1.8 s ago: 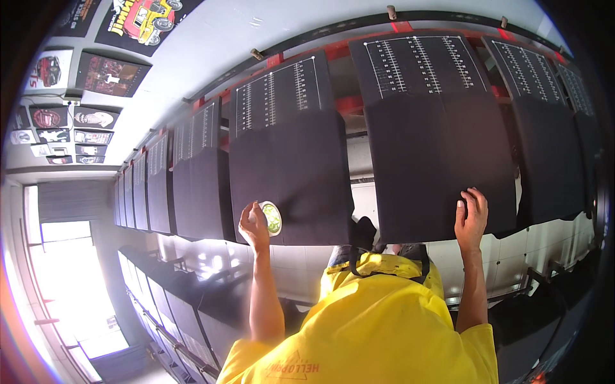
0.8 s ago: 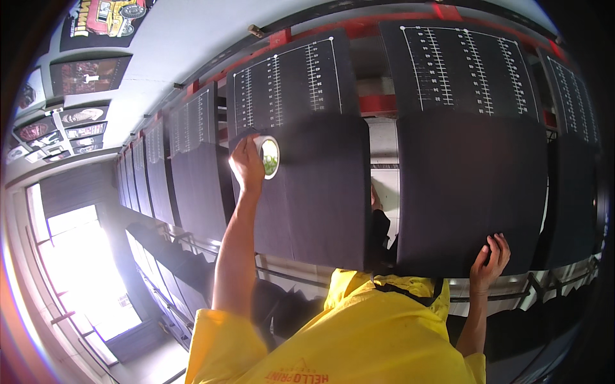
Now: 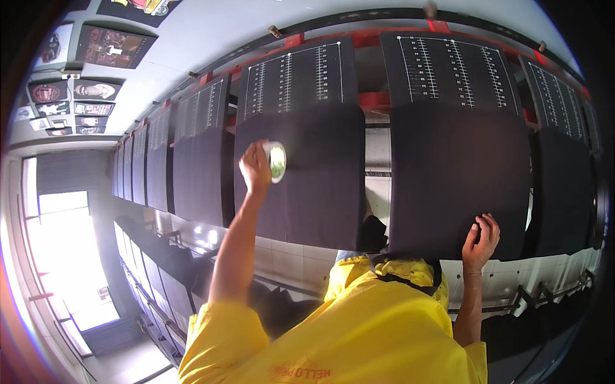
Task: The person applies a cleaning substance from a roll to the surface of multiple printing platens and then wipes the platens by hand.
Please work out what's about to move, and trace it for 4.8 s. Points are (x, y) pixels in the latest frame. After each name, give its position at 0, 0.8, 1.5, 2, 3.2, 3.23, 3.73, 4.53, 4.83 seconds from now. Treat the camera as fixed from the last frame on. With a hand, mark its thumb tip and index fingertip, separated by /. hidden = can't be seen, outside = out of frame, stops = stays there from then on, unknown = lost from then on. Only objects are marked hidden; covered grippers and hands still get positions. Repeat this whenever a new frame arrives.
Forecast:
white tape roll with green core: (275, 161) (259, 157) (250, 120) (279, 217) (238, 138) (243, 133) (264, 131) (314, 128) (315, 98)
left hand: (257, 145)/(265, 141) (238, 143)/(247, 140) (233, 107)/(239, 105) (261, 208)/(268, 200) (229, 117)/(233, 114) (231, 117)/(234, 113) (275, 184)/(268, 174) (296, 112)/(304, 108) (297, 82)/(306, 79)
right hand: (476, 226)/(479, 218) (481, 232)/(481, 224) (480, 230)/(482, 222) (476, 226)/(479, 219) (462, 218)/(465, 210) (463, 217)/(466, 209) (464, 223)/(469, 217) (473, 231)/(477, 226) (474, 232)/(477, 226)

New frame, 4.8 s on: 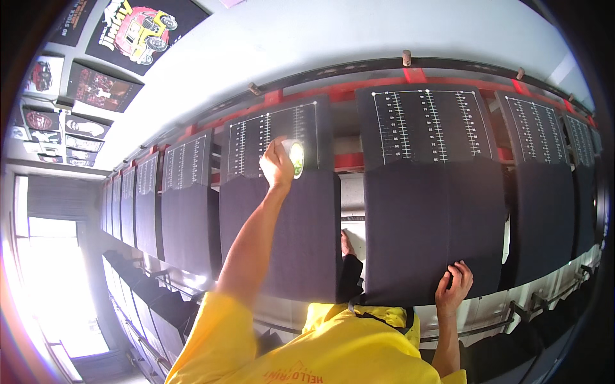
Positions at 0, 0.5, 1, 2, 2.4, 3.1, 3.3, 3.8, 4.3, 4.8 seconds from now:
white tape roll with green core: (293, 158) (302, 205) (317, 273) (314, 157) (318, 190) (268, 275) (252, 275) (232, 275) stops
left hand: (276, 144)/(284, 139) (286, 192)/(293, 185) (298, 262)/(307, 254) (298, 139)/(304, 136) (301, 175)/(307, 170) (246, 266)/(251, 259) (236, 271)/(242, 264) (212, 275)/(217, 268) (214, 279)/(221, 272) (214, 271)/(221, 266)

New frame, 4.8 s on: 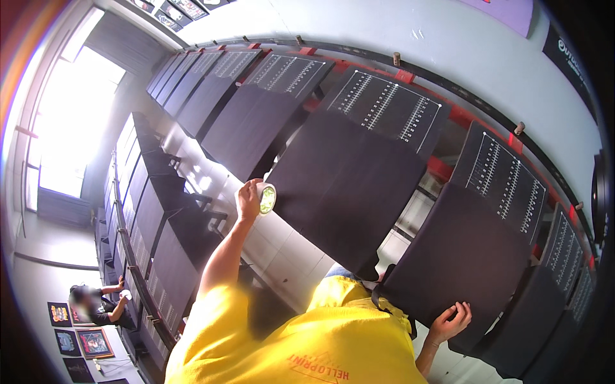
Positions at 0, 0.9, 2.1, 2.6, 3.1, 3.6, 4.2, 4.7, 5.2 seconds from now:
white tape roll with green core: (265, 198) (309, 113) (423, 283) (458, 290) (456, 291) (457, 290) stops
left hand: (254, 181)/(261, 181) (312, 94)/(315, 99) (403, 254)/(414, 240) (337, 195)/(325, 177) (357, 185)/(342, 165) (403, 200)/(406, 177) (251, 204)/(241, 200) (344, 173)/(323, 157) (413, 202)/(412, 179)
right hand: (456, 308)/(459, 304) (456, 315)/(457, 312) (435, 285)/(441, 270) (468, 297)/(472, 287) stops

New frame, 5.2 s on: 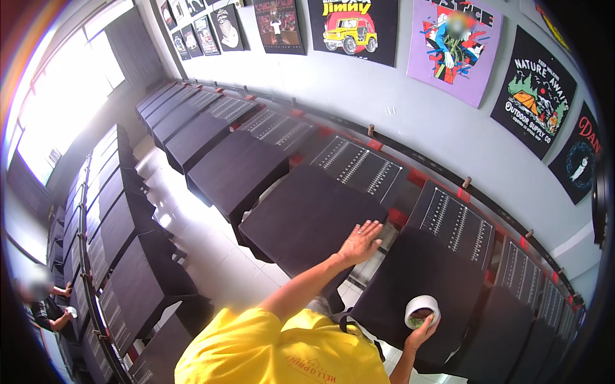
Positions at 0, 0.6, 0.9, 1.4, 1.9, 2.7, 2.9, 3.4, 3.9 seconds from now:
white tape roll with green core: (422, 313) (418, 312) (420, 311) (418, 311) (408, 308) (367, 325) (359, 325) (353, 333) (441, 358)
left hand: (377, 242)/(376, 225) (221, 232)/(213, 229) (295, 233)/(288, 218) (327, 234)/(320, 217) (327, 235)/(321, 219) (333, 236)/(326, 220) unknown
right hand: (432, 316)/(436, 309) (429, 314)/(432, 306) (431, 314)/(433, 306) (428, 313)/(430, 306) (406, 315)/(426, 307) (392, 321)/(373, 316) (384, 322)/(362, 316) (383, 340)/(369, 330) (461, 361)/(450, 354)

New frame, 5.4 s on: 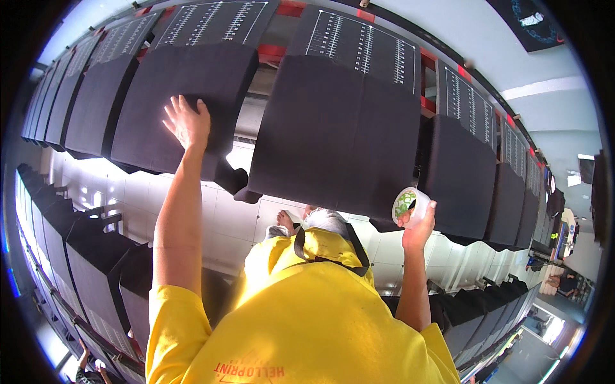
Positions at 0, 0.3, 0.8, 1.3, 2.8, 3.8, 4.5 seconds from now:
white tape roll with green core: (410, 208) (409, 208) (425, 125) (426, 99) (418, 87) (395, 185) (408, 79)
right hand: (437, 203)/(415, 208) (420, 201)/(407, 205) (435, 117)/(422, 125) (433, 88)/(424, 95) (426, 76)/(415, 84) (402, 180)/(390, 187) (414, 66)/(403, 74)

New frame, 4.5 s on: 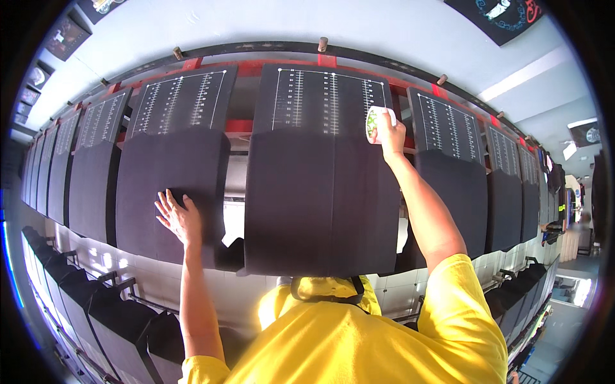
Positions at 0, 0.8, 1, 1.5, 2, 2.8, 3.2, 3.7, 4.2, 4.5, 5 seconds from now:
white tape roll with green core: (381, 125) (373, 248) (372, 213) (369, 128) (367, 205) (358, 160) (353, 127) (358, 255) (352, 198) (347, 136) (350, 163)
right hand: (385, 110)/(375, 119) (378, 244)/(369, 248) (378, 208)/(369, 214) (374, 114)/(366, 124) (377, 195)/(364, 210) (366, 150)/(356, 162) (360, 114)/(350, 126) (361, 251)/(353, 261) (357, 190)/(350, 199) (352, 122)/(344, 138) (358, 148)/(349, 161)

